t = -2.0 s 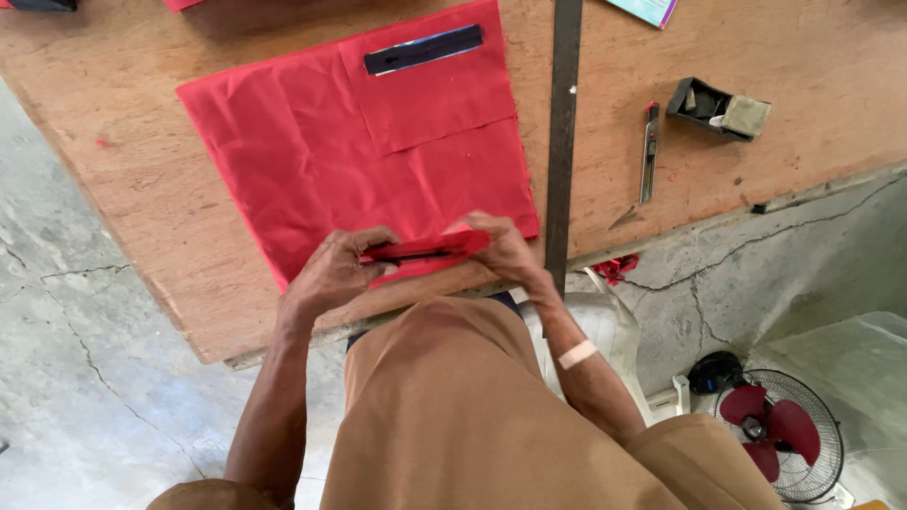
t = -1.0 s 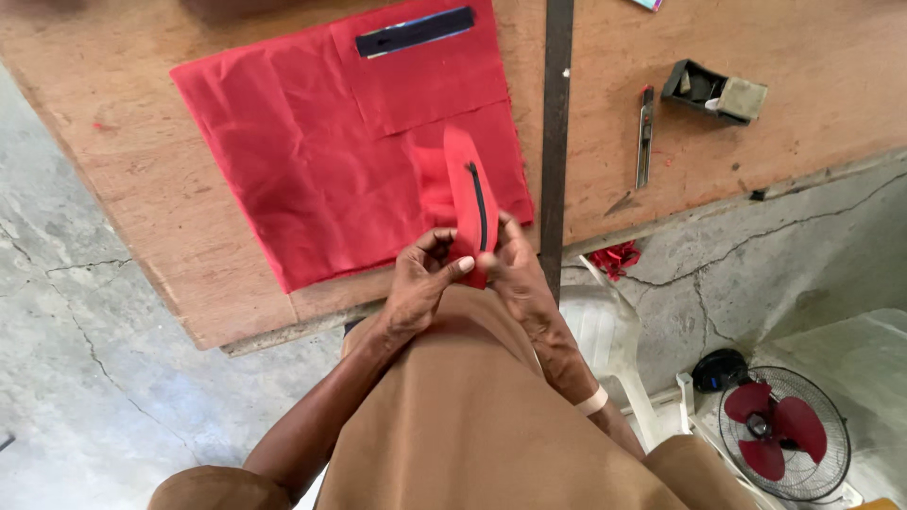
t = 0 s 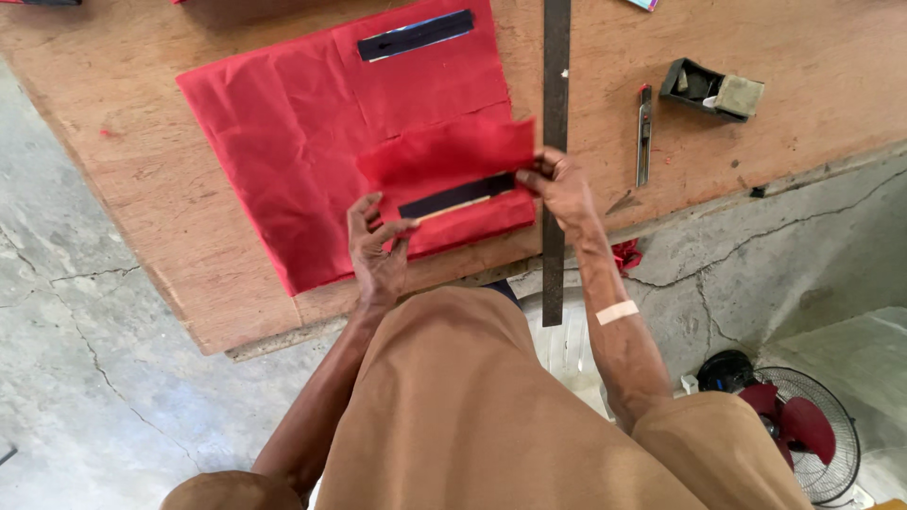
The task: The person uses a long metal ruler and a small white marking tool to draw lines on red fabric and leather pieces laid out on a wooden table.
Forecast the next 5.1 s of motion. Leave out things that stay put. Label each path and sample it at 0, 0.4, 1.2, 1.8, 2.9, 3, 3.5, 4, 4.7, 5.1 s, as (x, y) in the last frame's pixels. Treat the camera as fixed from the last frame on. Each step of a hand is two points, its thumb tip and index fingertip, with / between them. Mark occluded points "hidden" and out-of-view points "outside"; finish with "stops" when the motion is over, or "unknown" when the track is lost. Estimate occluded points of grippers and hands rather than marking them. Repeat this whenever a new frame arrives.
long dark metal ruler: (556, 93) (556, 93) (557, 89) (634, 87) (342, 156) (344, 143) stops
left hand: (407, 238)/(416, 222) (402, 223)/(388, 221) (403, 220)/(388, 214) (399, 200)/(383, 188) (337, 133)/(326, 119) (341, 132)/(326, 113) (349, 147)/(309, 56) (353, 149)/(313, 55) (354, 160)/(315, 58) (354, 160)/(316, 58)
right hand: (517, 176)/(517, 156) (520, 176)/(525, 166) (559, 250)/(565, 255) (612, 257)/(604, 267) (421, 298)/(431, 289) (419, 296)/(428, 287) (412, 286)/(420, 284) (416, 282)/(422, 283) stops

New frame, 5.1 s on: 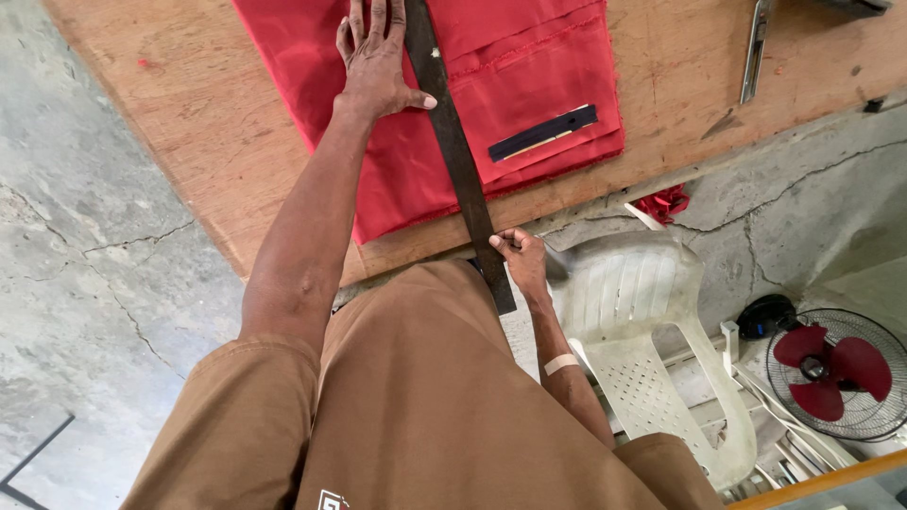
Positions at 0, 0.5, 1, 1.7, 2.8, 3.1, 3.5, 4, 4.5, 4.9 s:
red fabric pocket piece with black zipper: (534, 102) (534, 102) (534, 102) (534, 102) (574, 97) (586, 80) stops
red fabric pocket piece with black zipper: (516, 17) (516, 17) (516, 17) (516, 17) outside outside stops
silver utility knife with red end: (754, 48) (754, 48) (754, 48) (754, 48) (754, 48) (744, 34) outside (780, 108) (799, 78) (809, 70)
black box with sharpening stone: (855, 6) (855, 6) (855, 6) (855, 6) (855, 6) (855, 6) outside (760, 25) stops
right hand: (491, 238)/(496, 238) (491, 243)/(492, 239) (491, 239)/(494, 240) (490, 239)/(493, 240) (554, 41)/outside (722, 57)/(763, 35) outside (772, 108)/(791, 85) (771, 97)/(780, 62) (749, 88)/(747, 60)

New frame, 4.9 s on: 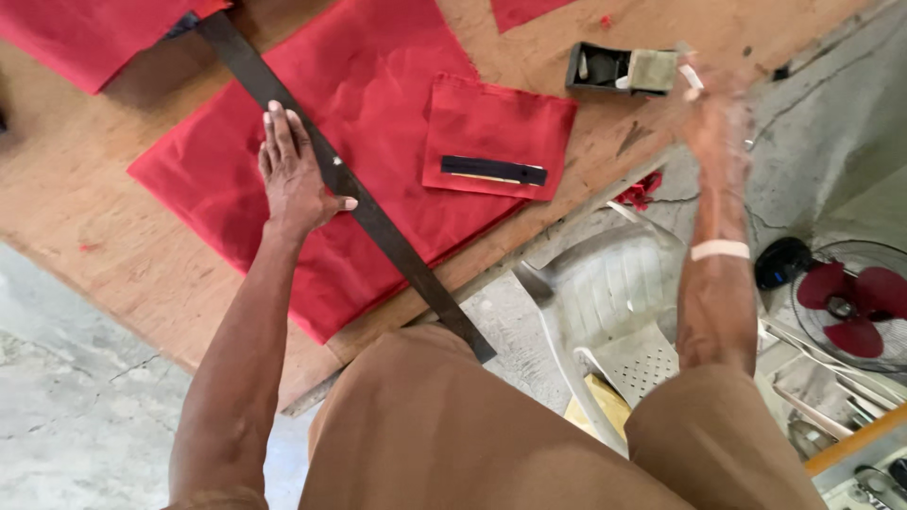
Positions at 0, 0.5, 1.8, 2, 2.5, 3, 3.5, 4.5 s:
long dark metal ruler: (343, 181) (346, 185) (348, 183) (347, 184) (348, 183) (353, 184) (358, 194) (352, 174)
silver utility knife with red end: (699, 88) (632, 100) (514, 111) (523, 105) (495, 110) (472, 109) (488, 121) (411, 51)
black box with sharpening stone: (622, 69) (595, 97) (432, 75) stops
right hand: (652, 109)/(642, 85) (620, 122)/(632, 76) (509, 110)/(473, 72) (517, 119)/(479, 84) (494, 98)/(468, 88) (486, 116)/(478, 76) (500, 90)/(497, 81) (443, 86)/(436, 62)

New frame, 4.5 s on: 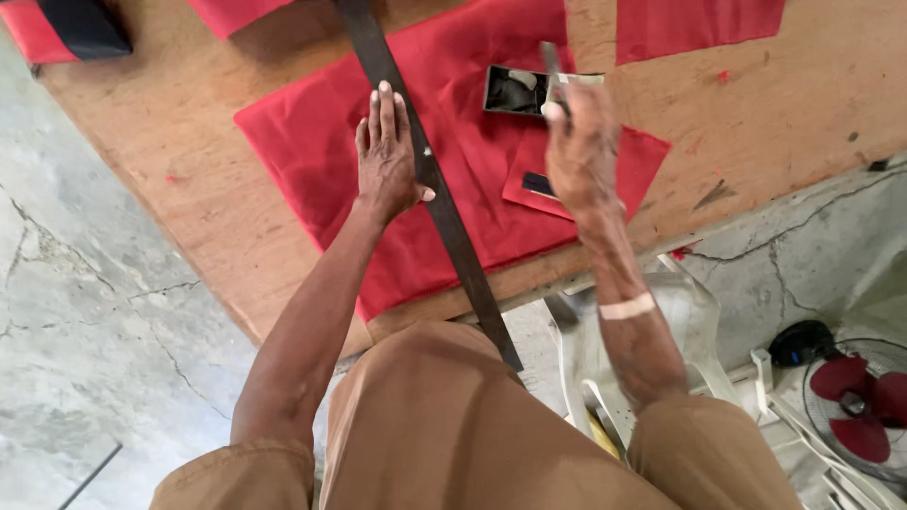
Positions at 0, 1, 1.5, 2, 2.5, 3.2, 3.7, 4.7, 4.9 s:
silver utility knife with red end: (554, 85) (403, 58) (429, 113) (461, 191) (490, 268) (464, 122) (404, 46) (476, 236) (488, 272)
left hand: (432, 205)/(395, 104) (440, 205)/(399, 99) stops
right hand: (552, 115)/(552, 92) (406, 86)/(407, 55) (433, 135)/(435, 109) (464, 208)/(468, 177) (493, 288)/(500, 262) (467, 144)/(468, 124) (407, 61)/(409, 32) (481, 254)/(482, 222) (491, 288)/(494, 257)

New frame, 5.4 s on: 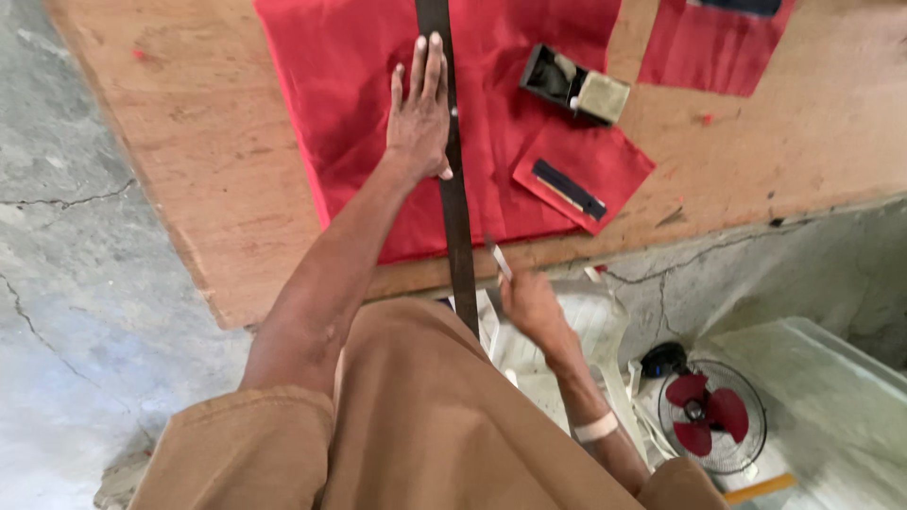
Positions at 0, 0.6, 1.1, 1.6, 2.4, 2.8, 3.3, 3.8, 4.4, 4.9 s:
red fabric pocket piece with black zipper: (582, 170) (582, 170) (582, 170) (582, 170) (582, 170) (582, 170) (582, 170) (676, 91) stops
silver utility knife with red end: (502, 264) outside (461, 72) (471, 201) (585, 182) (594, 64) (640, 103) (676, 51) outside outside
black box with sharpening stone: (574, 86) (574, 86) (574, 86) (574, 86) (574, 86) (581, 74) (548, 33) (548, 33) outside outside
right hand: (502, 272)/(500, 255) (452, 3)/outside (459, 96)/(472, 65) (472, 223)/(484, 192) (569, 199)/(579, 197) (582, 101)/(597, 59) (610, 131)/(636, 109) (653, 77)/(678, 45) (574, 31)/outside (618, 13)/outside

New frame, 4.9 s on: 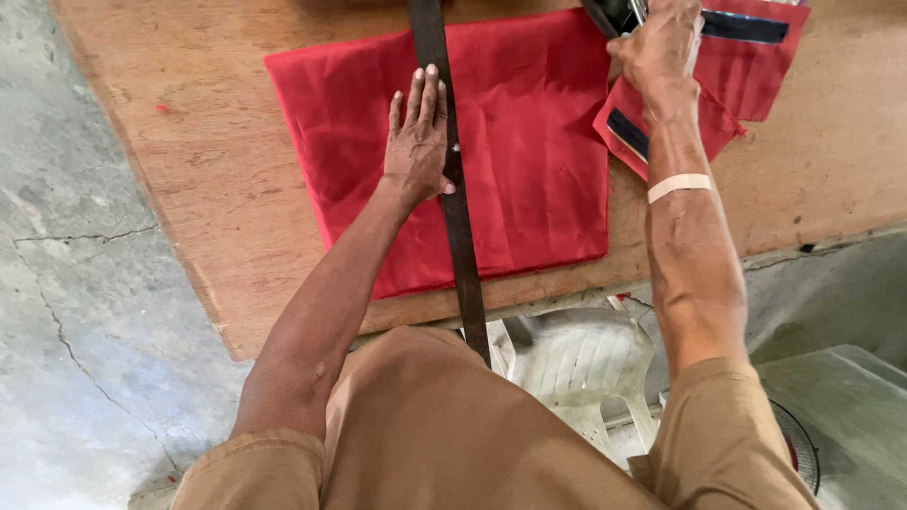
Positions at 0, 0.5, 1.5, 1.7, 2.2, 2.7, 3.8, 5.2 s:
silver utility knife with red end: (638, 11) (569, 9) (459, 55) (468, 109) (479, 233) (487, 310) (462, 37) (500, 327)
black box with sharpening stone: (621, 11) outside stops
right hand: (617, 38)/(640, 11) (543, 31)/outside (460, 78)/(469, 65) (467, 131)/(476, 116) (477, 255)/(487, 234) (487, 327)/(493, 309) (460, 59)/(472, 46) (501, 335)/(511, 315)

